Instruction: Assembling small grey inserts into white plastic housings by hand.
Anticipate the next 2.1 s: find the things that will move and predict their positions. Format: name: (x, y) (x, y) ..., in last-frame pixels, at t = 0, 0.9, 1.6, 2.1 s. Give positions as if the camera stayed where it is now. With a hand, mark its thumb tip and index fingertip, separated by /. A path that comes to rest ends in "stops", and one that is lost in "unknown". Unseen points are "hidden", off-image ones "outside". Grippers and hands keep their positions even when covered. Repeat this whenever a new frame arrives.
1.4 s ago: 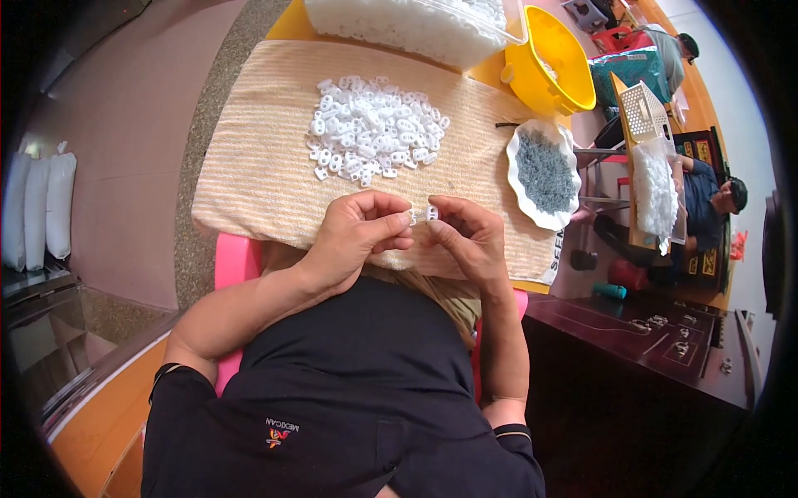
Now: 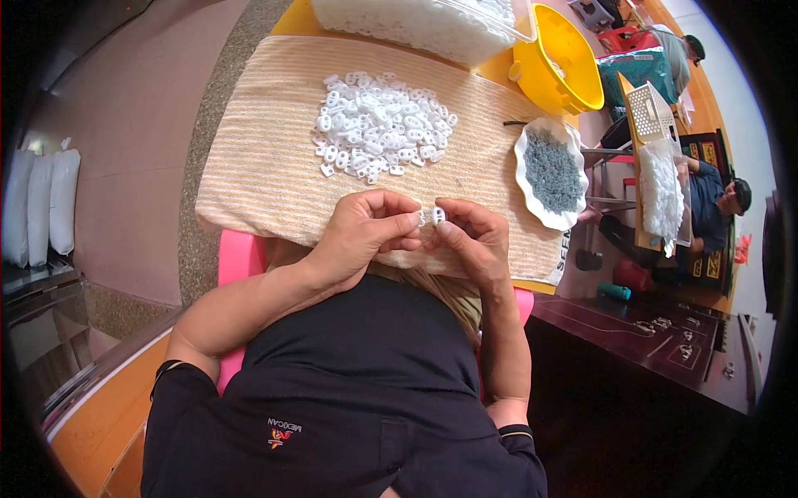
white plastic housing: (438, 215) (437, 215) (443, 206) (455, 214)
right hand: (439, 227)/(435, 205) (440, 226)/(436, 204) (453, 213)/(446, 201) (463, 222)/(459, 211)

